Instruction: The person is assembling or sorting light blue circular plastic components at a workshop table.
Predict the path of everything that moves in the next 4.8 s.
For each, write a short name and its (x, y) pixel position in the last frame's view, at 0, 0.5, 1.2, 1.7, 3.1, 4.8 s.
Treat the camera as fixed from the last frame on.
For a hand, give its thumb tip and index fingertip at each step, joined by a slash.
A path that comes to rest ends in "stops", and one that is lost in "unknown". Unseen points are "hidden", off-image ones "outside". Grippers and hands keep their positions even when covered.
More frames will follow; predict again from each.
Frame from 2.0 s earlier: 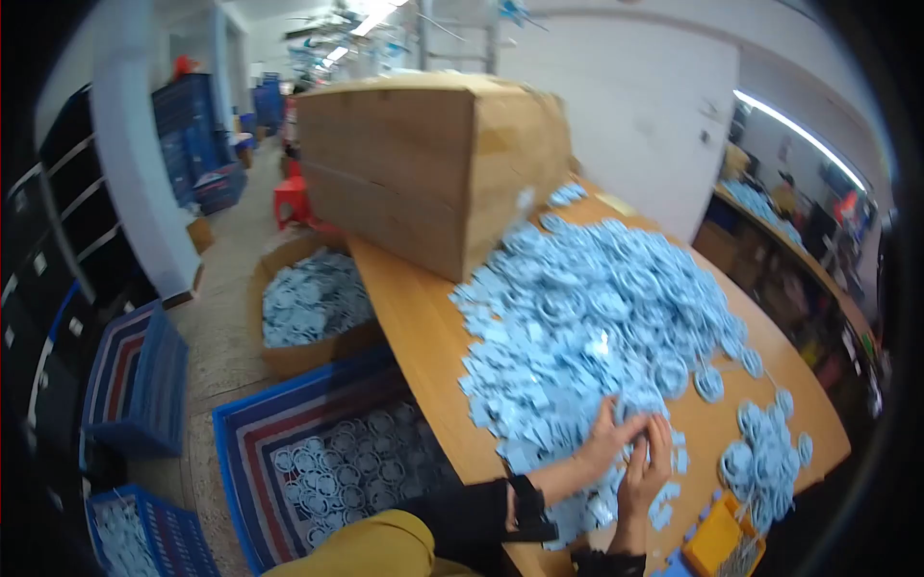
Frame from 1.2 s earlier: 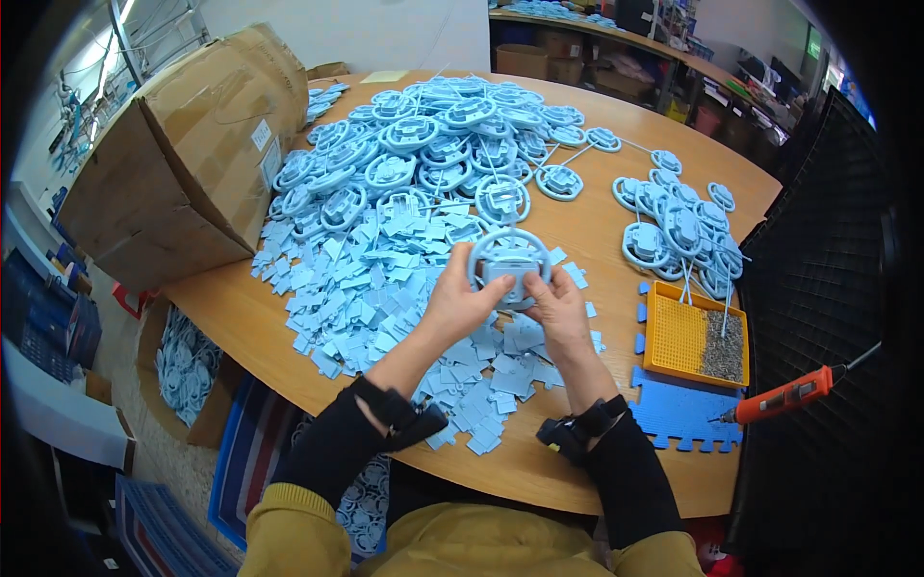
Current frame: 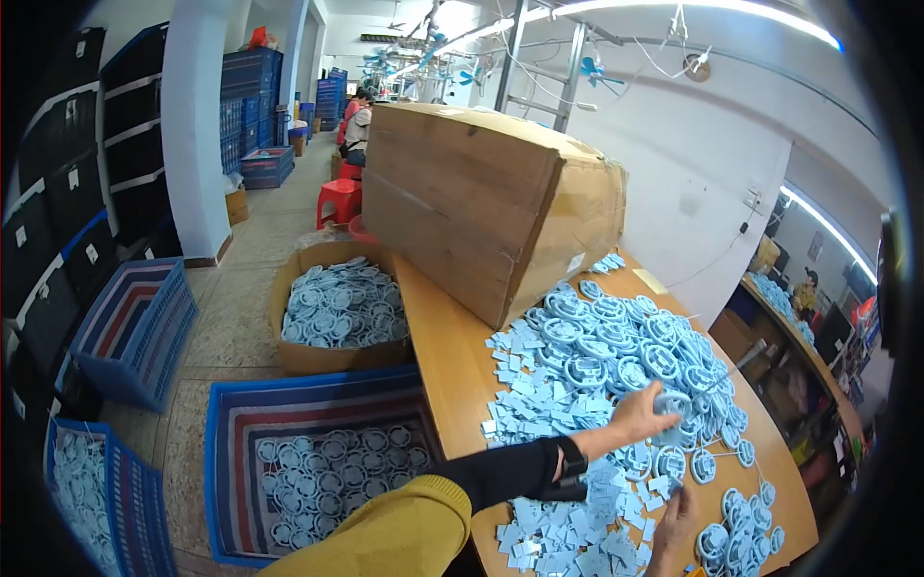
light blue plastic wheel with rod: (673, 408) (643, 473) (641, 490) (660, 507) hidden hidden
light blue plastic wheel with rod: (668, 463) (668, 463) (668, 463) (668, 463) (681, 453) (606, 495)
light blue plastic wheel with rod: (703, 464) (703, 464) (703, 464) (703, 464) (688, 477) (657, 492)
small light blue cover plate: hidden hidden (641, 495) (655, 512) hidden hidden
left hand: (675, 417)/(658, 400) (644, 478)/(644, 465) (641, 496)/(646, 478) (658, 512)/(662, 495) (675, 465)/(695, 422) (599, 504)/(611, 460)
right hand: (673, 495)/(675, 486) (642, 502)/(648, 482) (655, 511)/(671, 500) (661, 520)/(660, 516) (682, 484)/(695, 473) (638, 527)/(640, 526)

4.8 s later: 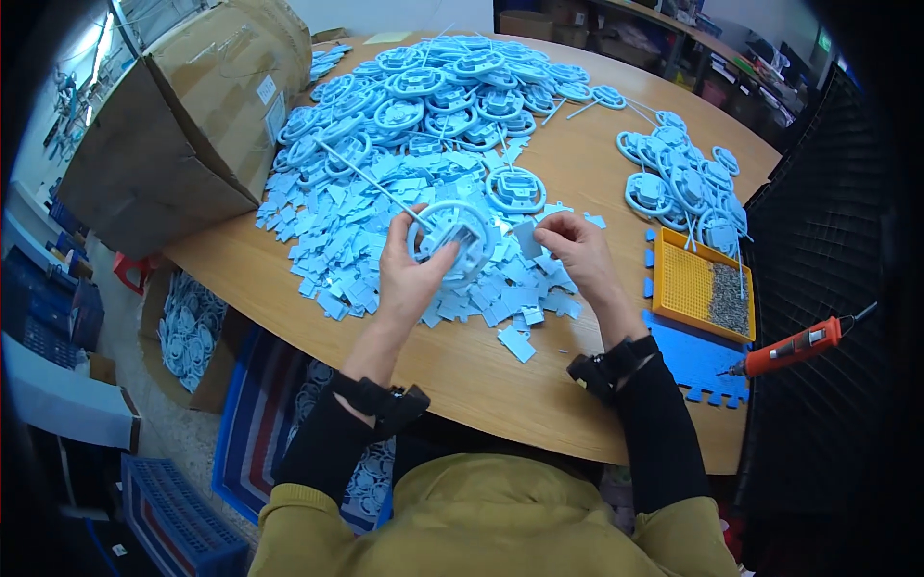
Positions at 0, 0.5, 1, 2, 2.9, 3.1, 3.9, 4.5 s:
light blue plastic wheel with rod: (450, 241) (473, 223) (499, 242) (700, 195) (700, 195) (700, 195) (700, 195) hidden
light blue plastic wheel with rod: (514, 189) (514, 189) (514, 189) (509, 198) (518, 175) (541, 198) (547, 233) (651, 184)
small light blue cover plate: (527, 239) (496, 230) (502, 250) hidden hidden hidden hidden hidden
small light blue cover plate: hidden hidden hidden (586, 252) (582, 212) (557, 203) (549, 232) (654, 186)
left hand: (458, 253)/(424, 205) (487, 244)/(447, 199) (506, 272)/(476, 208) (514, 195)/(493, 165) (527, 190)/(503, 166) (547, 191)/(537, 178) (558, 238)/(541, 207) (545, 255)/(513, 204)
right hand: (533, 237)/(535, 234) (507, 234)/(506, 237) (515, 237)/(516, 228) (583, 258)/(591, 250) (591, 212)/(591, 207) (575, 212)/(581, 205) (570, 222)/(562, 217) (660, 194)/(646, 191)

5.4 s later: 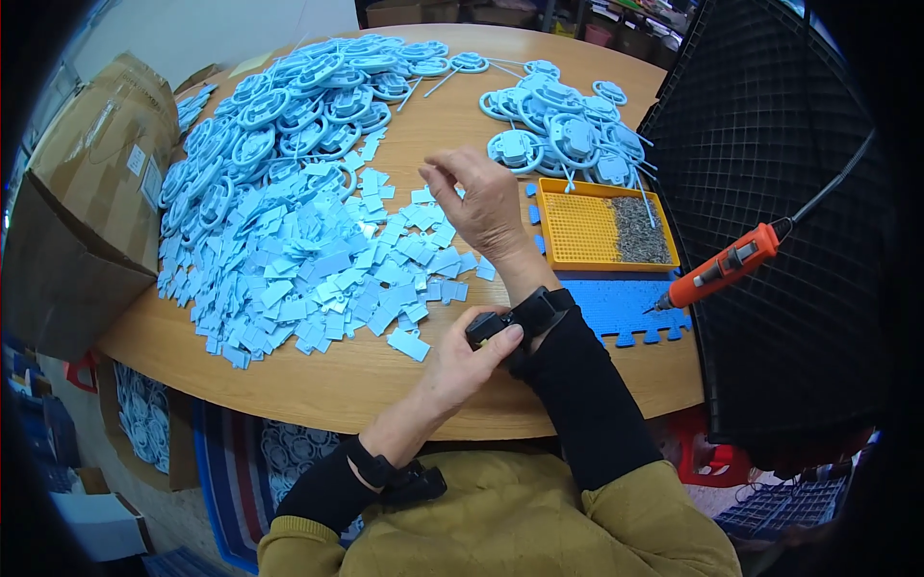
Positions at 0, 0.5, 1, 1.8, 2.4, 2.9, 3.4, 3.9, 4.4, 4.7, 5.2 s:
left hand: (518, 330)/(510, 315) (517, 344)/(491, 285) (527, 350)/(525, 312) (515, 364)/(491, 320) (526, 340)/(518, 300) (521, 319)/(500, 283) (497, 282)/(487, 279) (505, 268)/(502, 269) (485, 296)/(505, 299) (481, 376)/(515, 377) (449, 437)/(452, 427)
right hand: (427, 171)/(434, 168) (418, 175)/(426, 177) (413, 172)/(420, 171) (486, 99)/(472, 109) (417, 154)/(427, 157) (404, 172)/(416, 172) (405, 184)/(404, 187) (384, 215)/(398, 220) (381, 226)/(398, 227) (340, 240)/(357, 242) (293, 267)/(307, 272)

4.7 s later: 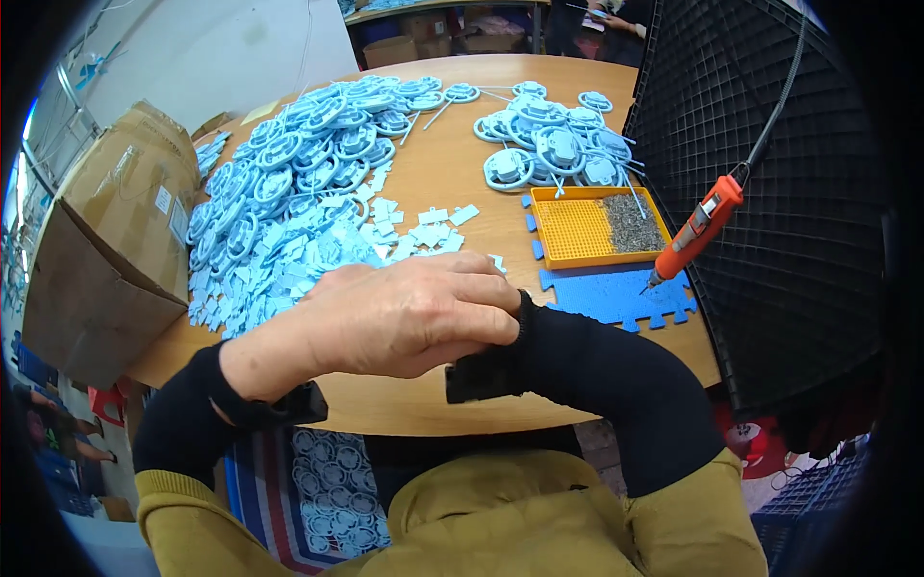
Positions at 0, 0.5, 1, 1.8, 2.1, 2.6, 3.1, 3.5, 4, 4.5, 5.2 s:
left hand: (473, 344)/(502, 339) (445, 393)/(446, 380) (394, 331)/(394, 314) (451, 339)/(455, 334) (446, 314)/(454, 312) (453, 284)/(451, 288) (437, 267)/(428, 267) (448, 281)/(444, 277) (502, 329)/(472, 292) (484, 318)/(470, 293) (531, 365)/(486, 279)
right hand: (354, 254)/(369, 256) (314, 274)/(327, 279) (268, 235)/(275, 251) (334, 197)/(345, 201) (348, 223)/(360, 222) (378, 215)/(378, 213) (374, 179)/(376, 183) (398, 153)/(393, 165) (381, 168)/(385, 165) (374, 156)/(373, 166) (478, 120)/(444, 125)

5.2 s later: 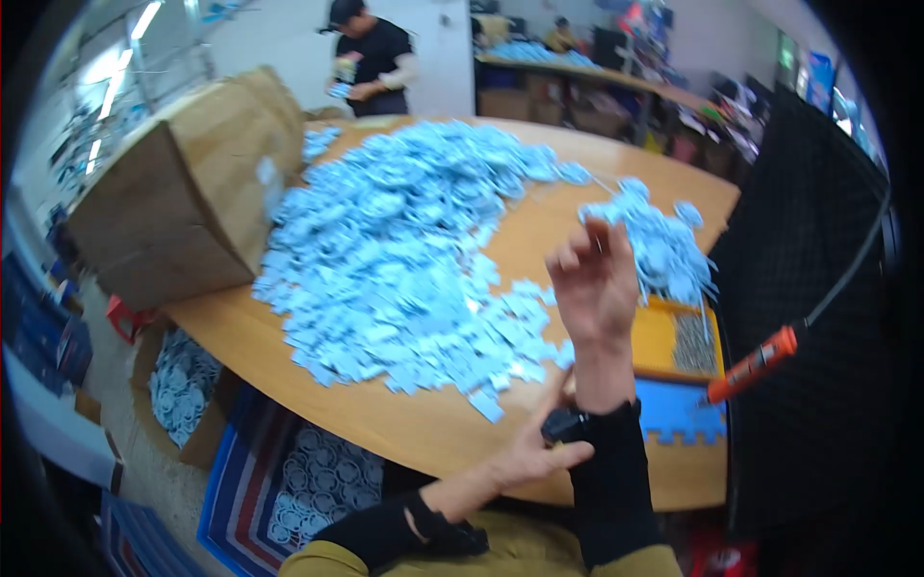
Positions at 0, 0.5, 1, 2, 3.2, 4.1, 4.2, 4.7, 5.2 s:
light blue plastic wheel with rod: (335, 235) (335, 235) (335, 235) (335, 235) (335, 235) (391, 238) (409, 235) (487, 233) (458, 220)
left hand: (592, 449)/(572, 364) (570, 421)/(572, 375) (485, 397)/(456, 339) (388, 364)/(366, 320) (352, 325)/(346, 295) (402, 250)/(375, 232) (423, 252)/(394, 222) (469, 222)/(467, 214) (433, 217)/(436, 207)
right hand: (620, 227)/(593, 223) (513, 268)/(505, 270) (507, 274)/(501, 278) (475, 334)/(477, 320) (478, 327)/(481, 317) (484, 327)/(486, 316) (485, 307)/(488, 296) (511, 213)/(500, 210) (484, 222)/(477, 215)

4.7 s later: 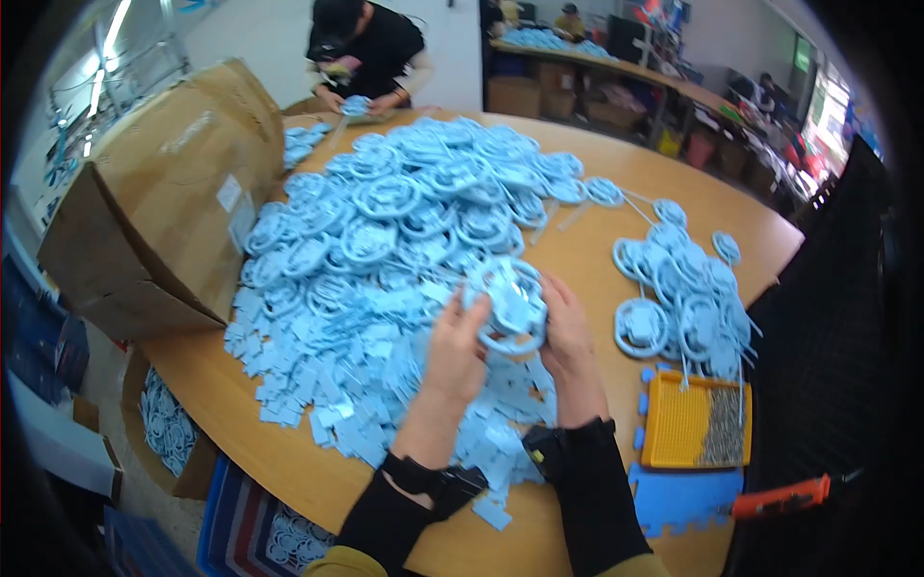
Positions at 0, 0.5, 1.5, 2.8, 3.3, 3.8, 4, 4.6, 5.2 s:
light blue plastic wheel with rod: (507, 304) (468, 283) (417, 277) (406, 267) stops
left hand: (484, 300)/(482, 279) (436, 283)/(440, 264) (403, 288)/(401, 263) (383, 280)/(385, 256) (388, 279)/(387, 258) unknown
right hand: (540, 277)/(525, 268) (503, 290)/(494, 275) (445, 289)/(444, 268) stops

